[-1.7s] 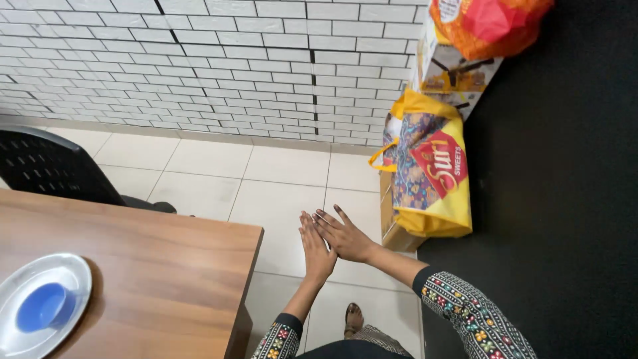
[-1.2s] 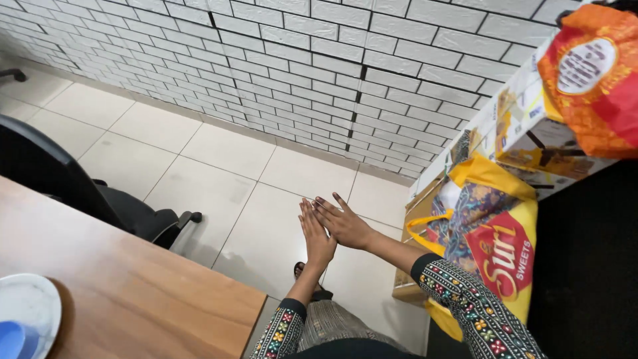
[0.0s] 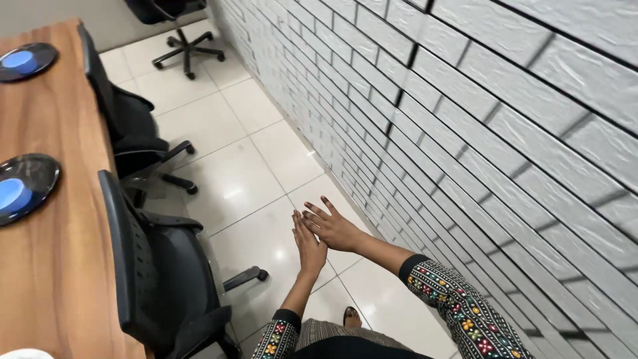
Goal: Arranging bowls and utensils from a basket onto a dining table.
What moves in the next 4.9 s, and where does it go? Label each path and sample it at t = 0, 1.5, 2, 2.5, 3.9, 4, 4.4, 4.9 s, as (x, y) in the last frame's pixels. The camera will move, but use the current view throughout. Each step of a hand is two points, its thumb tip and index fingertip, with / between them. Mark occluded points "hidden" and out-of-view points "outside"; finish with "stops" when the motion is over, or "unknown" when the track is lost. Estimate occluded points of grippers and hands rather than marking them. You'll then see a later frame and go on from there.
left hand: (325, 231)/(298, 212) (225, 52)/(207, 38) (206, 35)/(189, 25) (177, 4)/outside outside outside outside outside
right hand: (317, 232)/(303, 217) (219, 54)/(202, 45) (200, 34)/(183, 27) (173, 5)/outside outside outside outside outside

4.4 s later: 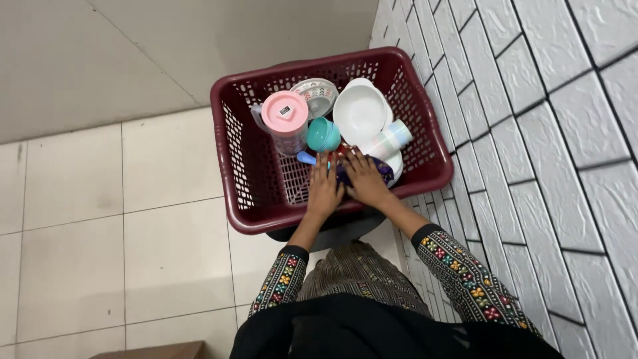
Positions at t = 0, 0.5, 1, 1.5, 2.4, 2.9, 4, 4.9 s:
teal plastic bowl: (323, 135) (323, 135) (321, 143) (323, 148) (314, 195) (295, 189) hidden (319, 201)
purple floral cloth: (371, 172) (344, 184) (355, 180) (362, 148) (284, 163) (282, 168) (293, 179) (341, 211)
left hand: (342, 184)/(332, 152) (319, 159)/(316, 144) (333, 160)/(331, 152) (323, 153)/(303, 137) (290, 182)/(291, 171) (302, 190)/(296, 174) (290, 192)/(288, 176) (322, 241)/(317, 194)
right hand: (347, 188)/(343, 158) (363, 183)/(350, 175) (364, 157)/(356, 163) (380, 118)/(372, 118) (305, 129)/(301, 125) (275, 189)/(285, 149) (278, 218)/(274, 188) (305, 165)/(301, 171)

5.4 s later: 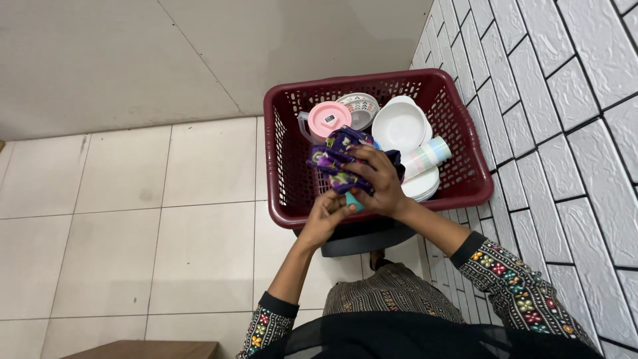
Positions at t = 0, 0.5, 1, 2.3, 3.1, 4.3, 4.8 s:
teal plastic bowl: (354, 197) (366, 190) (331, 180) (350, 184) (335, 204) (331, 215) (325, 191)
purple floral cloth: (345, 160) (377, 228) (373, 207) (374, 205) (393, 148) (331, 245) (345, 204)
left hand: (354, 208)/(356, 192) (359, 219)/(381, 208) (340, 202)/(340, 194) (343, 198)/(335, 174) (316, 195)/(336, 183) (318, 201)/(335, 195) (323, 217)/(314, 168)
right hand: (346, 192)/(346, 167) (368, 157)/(356, 164) (370, 167)/(361, 173) (373, 153)/(366, 155) (429, 117)/(409, 110) (335, 255)/(322, 233) (333, 186)/(332, 180)

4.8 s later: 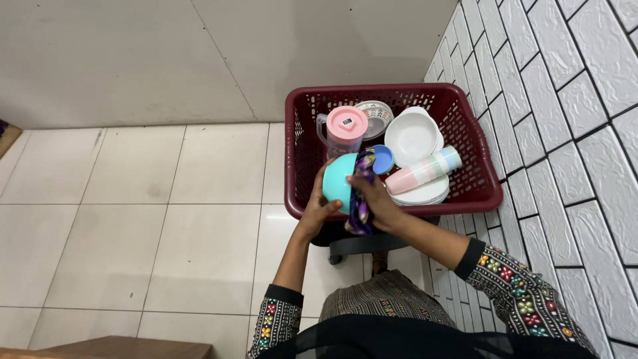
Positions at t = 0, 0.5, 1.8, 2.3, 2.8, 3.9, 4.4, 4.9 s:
teal plastic bowl: (342, 182) (347, 190) (346, 204) (349, 194) (352, 184) (393, 151) (300, 222) outside
purple floral cloth: (362, 194) (371, 197) (377, 204) (351, 193) (376, 213) (415, 177) stops
left hand: (341, 204)/(332, 161) (341, 211)/(338, 166) (316, 195)/(346, 195) (332, 199)/(335, 188) (354, 219)/(363, 203) (387, 179)/(395, 169) (296, 252)/(282, 240) outside
right hand: (351, 178)/(349, 175) (348, 200)/(349, 185) (362, 216)/(358, 191) (347, 220)/(350, 186) (381, 166)/(362, 175) (400, 124)/(385, 133) (298, 201)/(283, 203) outside

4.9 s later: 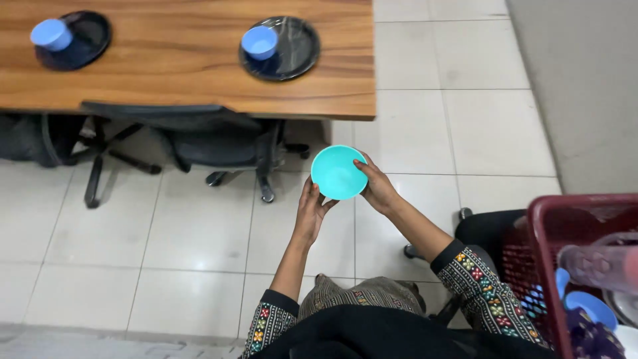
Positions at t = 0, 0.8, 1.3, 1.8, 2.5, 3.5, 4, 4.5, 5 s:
teal plastic bowl: (339, 173) (47, 191) outside outside outside outside outside outside outside
left hand: (316, 184)/(320, 171) (22, 215)/(38, 206) outside outside outside outside outside outside outside
right hand: (356, 165)/(348, 154) (51, 174)/(46, 172) outside outside outside outside outside outside outside

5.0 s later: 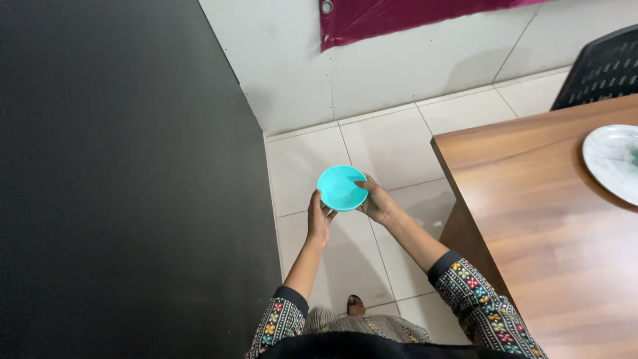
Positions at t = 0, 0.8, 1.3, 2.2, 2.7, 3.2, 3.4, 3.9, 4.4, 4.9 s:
teal plastic bowl: (342, 188) (402, 55) outside outside outside outside outside outside outside outside
left hand: (317, 191)/(323, 188) (384, 50)/(388, 56) outside outside outside outside outside outside outside outside
right hand: (356, 184)/(352, 175) (414, 46)/(414, 48) outside outside outside outside outside outside outside outside

